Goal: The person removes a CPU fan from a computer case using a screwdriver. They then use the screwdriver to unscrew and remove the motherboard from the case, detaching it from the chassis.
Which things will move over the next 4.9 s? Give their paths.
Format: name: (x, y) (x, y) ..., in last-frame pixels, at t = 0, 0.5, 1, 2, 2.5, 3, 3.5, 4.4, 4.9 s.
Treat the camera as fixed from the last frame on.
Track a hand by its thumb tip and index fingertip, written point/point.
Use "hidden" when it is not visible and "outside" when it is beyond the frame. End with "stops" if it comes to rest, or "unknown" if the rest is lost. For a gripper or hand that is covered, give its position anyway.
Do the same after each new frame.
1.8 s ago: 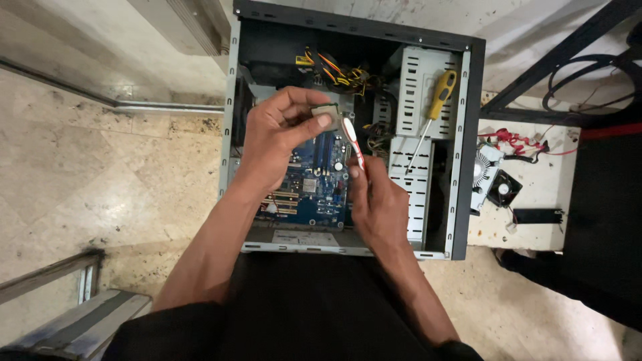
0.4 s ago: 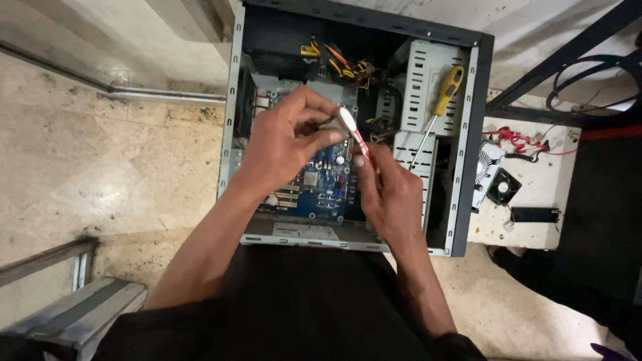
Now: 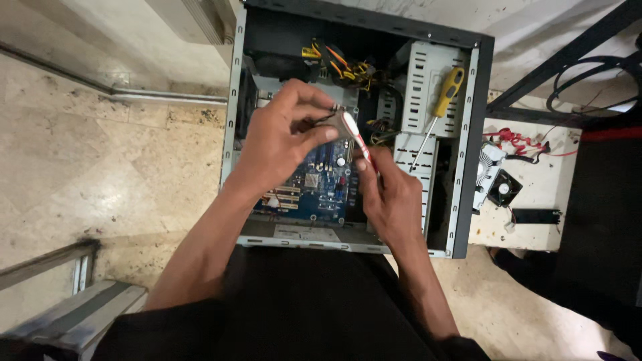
square CPU chip: (331, 123) (337, 126) (306, 107) (326, 110) (326, 112) (333, 113) (279, 94) hidden hidden
red and white toothbrush: (363, 147) (365, 147) (347, 148) (338, 151) (347, 148) (351, 141) (367, 117) (314, 138) (317, 146)
left hand: (339, 129)/(330, 102) (350, 136)/(339, 108) (293, 80)/(324, 67) (302, 94)/(339, 95) (305, 96)/(341, 94) (313, 95)/(347, 96) (276, 67)/(295, 74) (296, 85)/(292, 61) (287, 94)/(298, 84)
right hand: (363, 164)/(353, 158) (361, 164)/(351, 161) (349, 167)/(339, 160) (340, 168)/(340, 163) (352, 168)/(350, 156) (356, 161)/(354, 146) (368, 140)/(372, 131) (326, 146)/(317, 136) (325, 154)/(317, 148)

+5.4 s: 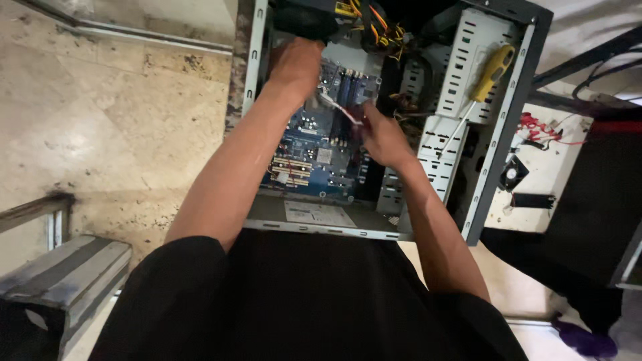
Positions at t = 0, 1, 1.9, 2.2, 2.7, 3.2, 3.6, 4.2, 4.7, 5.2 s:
red and white toothbrush: (349, 116) (344, 114) (335, 121) (341, 111) (325, 110) (316, 129) (350, 158) (344, 168) (359, 165) (358, 171)
left hand: (299, 66)/(321, 50) (309, 78)/(320, 76) (295, 73)/(318, 69) (306, 70)/(319, 76) (310, 60)/(311, 70) (311, 63)/(326, 51) (306, 66)/(315, 70) (307, 74)/(310, 80) (315, 65)/(318, 72) (312, 70)/(317, 67)
right hand: (359, 127)/(360, 106) (356, 129)/(347, 117) (346, 132)/(340, 123) (346, 122)/(342, 112) (331, 117)/(324, 106) (326, 139)/(316, 129) (366, 162)/(350, 156) (364, 182)/(349, 168) (372, 177)/(362, 142) (379, 181)/(364, 169)

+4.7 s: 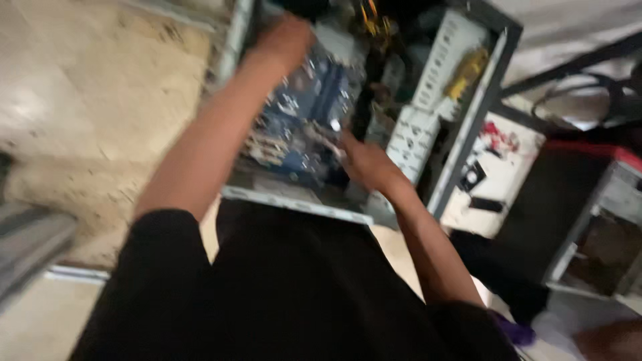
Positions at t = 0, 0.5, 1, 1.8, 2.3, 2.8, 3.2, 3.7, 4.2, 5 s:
red and white toothbrush: (332, 146) (331, 152) (327, 152) (350, 104) (346, 102) (342, 102) (319, 146) (313, 150) (309, 140) (304, 140)
left hand: (298, 43)/(300, 52) (295, 50)/(299, 47) (288, 48)/(301, 50) (289, 48)/(305, 51) (281, 46)/(305, 62) (289, 53)/(302, 53) (288, 46)/(304, 56) (290, 50)/(299, 53) (305, 44)/(309, 49) (296, 45)/(301, 51)
right hand: (343, 159)/(337, 124) (350, 164)/(337, 152) (340, 164)/(338, 157) (349, 131)/(352, 114) (344, 120)/(350, 110) (342, 119)/(348, 109) (327, 153)/(329, 155) (320, 157)/(321, 157) (319, 149)/(319, 144) (324, 145)/(310, 144)

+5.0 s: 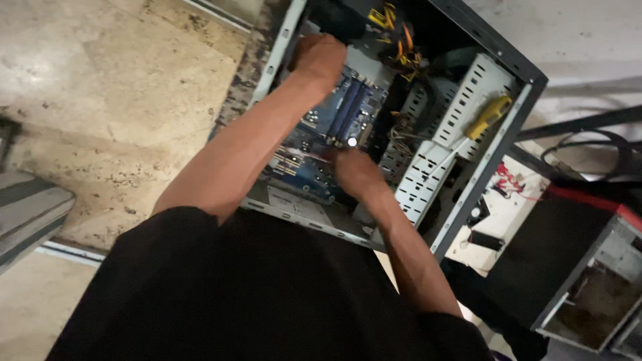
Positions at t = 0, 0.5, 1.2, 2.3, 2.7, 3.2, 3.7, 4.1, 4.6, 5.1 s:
red and white toothbrush: (320, 157) (318, 175) (309, 174) (310, 175) (311, 176) (309, 173) (310, 162) (303, 160) (301, 154) (305, 144)
left hand: (323, 62)/(327, 68) (318, 69)/(326, 77) (320, 67)/(328, 78) (322, 68)/(330, 71) (324, 64)/(334, 68) (328, 64)/(340, 76) (323, 70)/(341, 56) (326, 62)/(333, 73) stops
right hand: (340, 165)/(325, 162) (345, 188)/(344, 182) (314, 187)/(318, 183) (311, 183)/(318, 198) (316, 188)/(326, 193) (316, 180)/(315, 179) (315, 170)/(313, 161) (310, 170)/(313, 164) (313, 163)/(309, 148) (318, 154)/(309, 141)

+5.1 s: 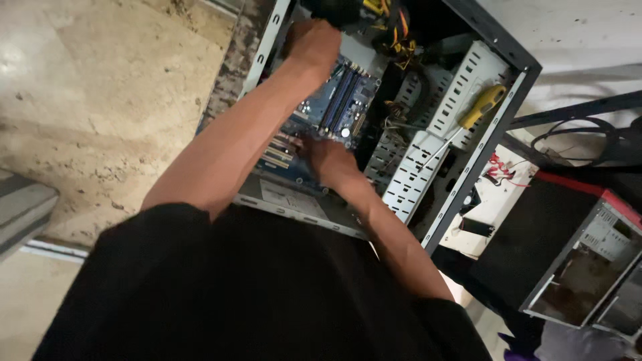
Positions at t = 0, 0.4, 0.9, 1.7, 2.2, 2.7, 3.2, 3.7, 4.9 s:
red and white toothbrush: (295, 141) (297, 143) (308, 137) (321, 151) (327, 168) (330, 162) (332, 164) (327, 165) (320, 144)
left hand: (316, 56)/(323, 66) (312, 64)/(318, 72) (312, 55)/(320, 68) (306, 85)/(331, 50) (312, 67)/(322, 63) (311, 62)/(321, 58) (304, 60)/(322, 58) (310, 70)/(315, 64) (317, 64)/(328, 62)
right hand: (308, 151)/(299, 138) (321, 161)/(315, 154) (311, 151)/(320, 158) (328, 170)/(332, 169) (342, 184)/(331, 175) (338, 185)/(341, 186) (338, 181)/(340, 183) (335, 187)/(340, 195) (329, 164)/(319, 160)

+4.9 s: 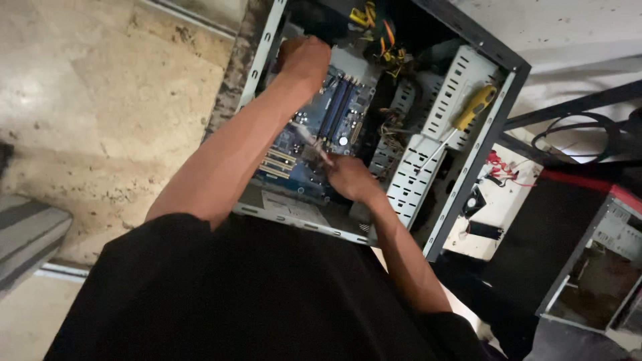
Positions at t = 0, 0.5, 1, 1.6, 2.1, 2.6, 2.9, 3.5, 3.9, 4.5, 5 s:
red and white toothbrush: (320, 150) (354, 140) (356, 137) (360, 144) (364, 145) (370, 145) (371, 143) (363, 134) (357, 134) (366, 114) (233, 99)
left hand: (313, 74)/(324, 71) (297, 78)/(319, 72) (313, 74)/(322, 84) (329, 74)/(320, 69) (318, 76)/(320, 71) (320, 75)/(326, 69) (324, 80)/(324, 73) (315, 70)/(321, 80) (312, 81)/(317, 85) (382, 105)/(372, 121) (252, 108)/(231, 124)
right hand: (329, 169)/(320, 166) (345, 160)/(350, 153) (345, 152)/(355, 152) (343, 161)/(353, 167) (350, 160)/(353, 160) (351, 158)/(353, 153) (351, 158)/(354, 151) (348, 151)/(350, 146) (351, 160)/(360, 152) (367, 146)/(361, 147) (490, 88)/(500, 87)

